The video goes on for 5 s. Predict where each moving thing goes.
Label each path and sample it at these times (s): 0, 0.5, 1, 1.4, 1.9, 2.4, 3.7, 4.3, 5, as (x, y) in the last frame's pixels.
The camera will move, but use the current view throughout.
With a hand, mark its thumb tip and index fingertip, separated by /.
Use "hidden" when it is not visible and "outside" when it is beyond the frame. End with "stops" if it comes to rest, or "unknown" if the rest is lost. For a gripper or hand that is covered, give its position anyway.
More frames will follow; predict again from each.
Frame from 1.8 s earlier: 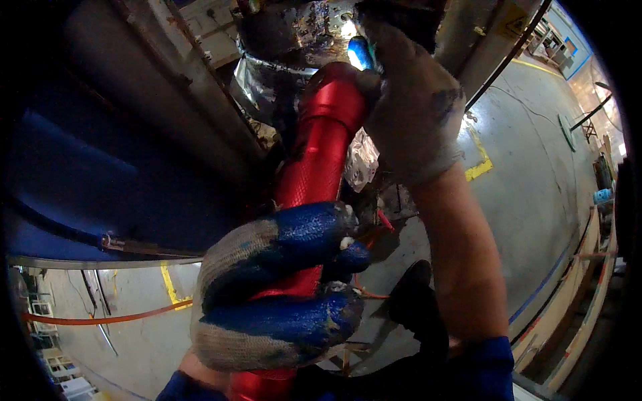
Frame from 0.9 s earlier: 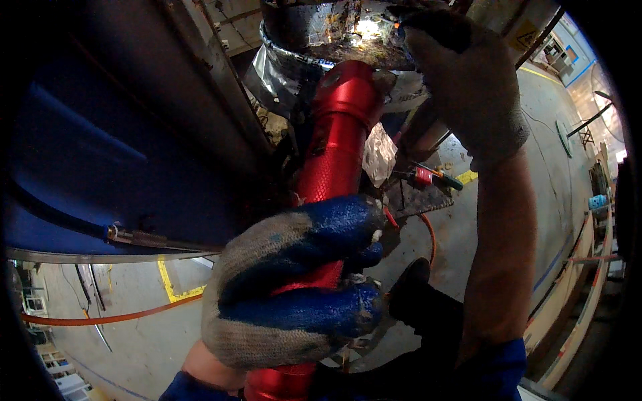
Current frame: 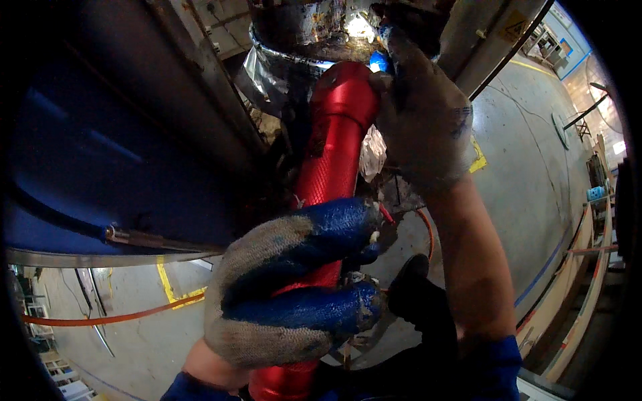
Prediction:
red metal flashlight: (323, 200) (318, 210) (298, 212) (299, 222) (297, 233) (305, 229) (297, 246) (297, 229) (298, 237)
screwdriver with dark and orange handle: (386, 50) (385, 20) (380, 19) (378, 20) (386, 17) (397, 46) (372, 23) (388, 25) (421, 37)
left hand: (349, 321)/(347, 258) (341, 333)/(345, 285) (332, 349)/(340, 321) (326, 356)/(335, 342) (318, 348)/(324, 284) (335, 328)/(328, 301) (320, 348)/(338, 275) (307, 338)/(316, 290) (320, 339)/(330, 291)
right hand: (381, 80)/(391, 57) (367, 30)/(382, 23) (386, 21)/(393, 18) (387, 26)/(383, 14) (396, 30)/(384, 15) (394, 56)/(404, 35) (377, 26)/(385, 28) (400, 31)/(405, 36) (423, 55)/(427, 50)

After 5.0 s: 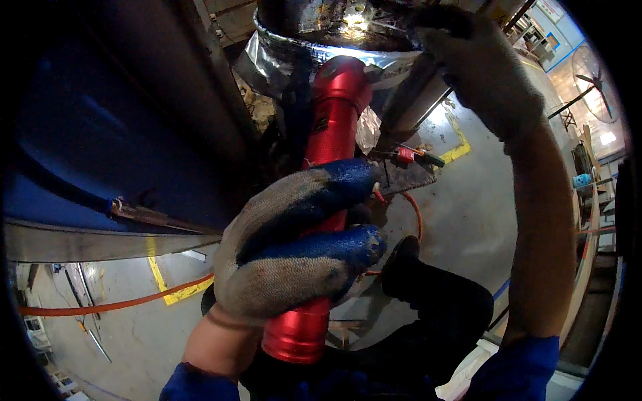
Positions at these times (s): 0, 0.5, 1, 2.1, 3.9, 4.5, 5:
red metal flashlight: (324, 180) (322, 178) (325, 185) (302, 184) (334, 184) (327, 171) (323, 185)
screwdriver with dark and orange handle: (414, 27) (387, 46) (373, 33) (382, 12) (406, 146) (385, 44) (362, 22)
left hand: (346, 286)/(359, 223) (358, 268)/(362, 241) (352, 293)/(366, 226) (337, 297)/(346, 202) (366, 256)/(359, 244) (357, 263)/(366, 242) (347, 283)/(369, 247)
right hand: (416, 41)/(418, 38) (385, 59)/(388, 35) (379, 55)/(378, 19) (401, 32)/(405, 29) (405, 168)/(412, 132) (381, 64)/(390, 36) (376, 33)/(381, 9)

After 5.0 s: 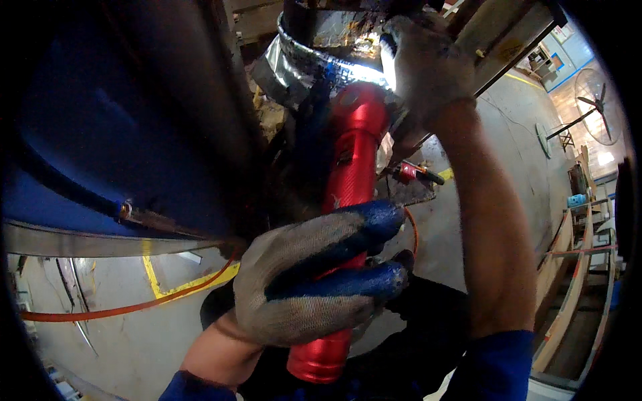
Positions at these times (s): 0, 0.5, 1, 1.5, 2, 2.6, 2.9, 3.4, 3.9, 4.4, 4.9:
red metal flashlight: (347, 208) (342, 209) (345, 212) (347, 210) (340, 209) (331, 212) (334, 218) (343, 219) (336, 222) (343, 208) (336, 230)
screwdriver with dark and orange handle: (386, 38) (402, 30) (415, 53) (386, 43) (390, 39) (397, 53) (407, 66) (382, 45) (402, 39) (423, 35) (428, 57)
left hand: (363, 302)/(391, 272) (377, 315)/(399, 269) (367, 309)/(383, 254) (367, 306)/(394, 270) (363, 311)/(373, 230) (354, 317)/(373, 261) (354, 331)/(370, 259) (365, 324)/(388, 287) (355, 325)/(384, 254) (355, 306)/(373, 255) (347, 323)/(361, 243)
right hand: (398, 51)/(405, 27) (405, 41)/(414, 41) (418, 64)/(420, 48) (391, 56)/(400, 36) (383, 54)/(405, 43) (379, 75)/(413, 67) (393, 82)/(416, 72) (394, 58)/(409, 44) (415, 43)/(422, 35) (448, 53)/(455, 45) (432, 70)/(439, 54)

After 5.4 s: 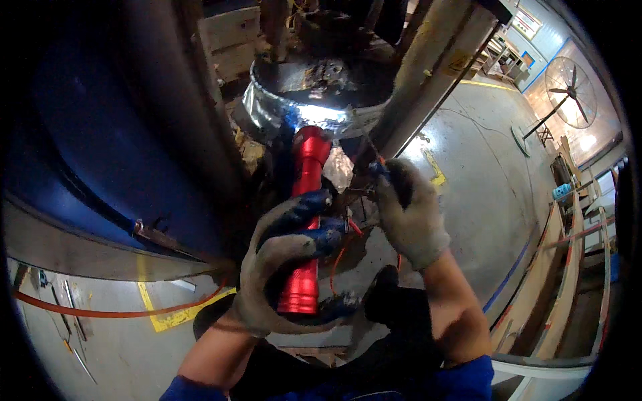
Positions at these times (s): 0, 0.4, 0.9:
red metal flashlight: (305, 214) (333, 234) (335, 227)
screwdriver with dark and orange handle: (382, 163) (383, 148) (365, 153)
left hand: (345, 298)/(325, 238) (357, 325)/(354, 274) (366, 316)/(367, 269)
right hand: (380, 177)/(381, 169) (377, 163)/(387, 148) (365, 178)/(373, 150)

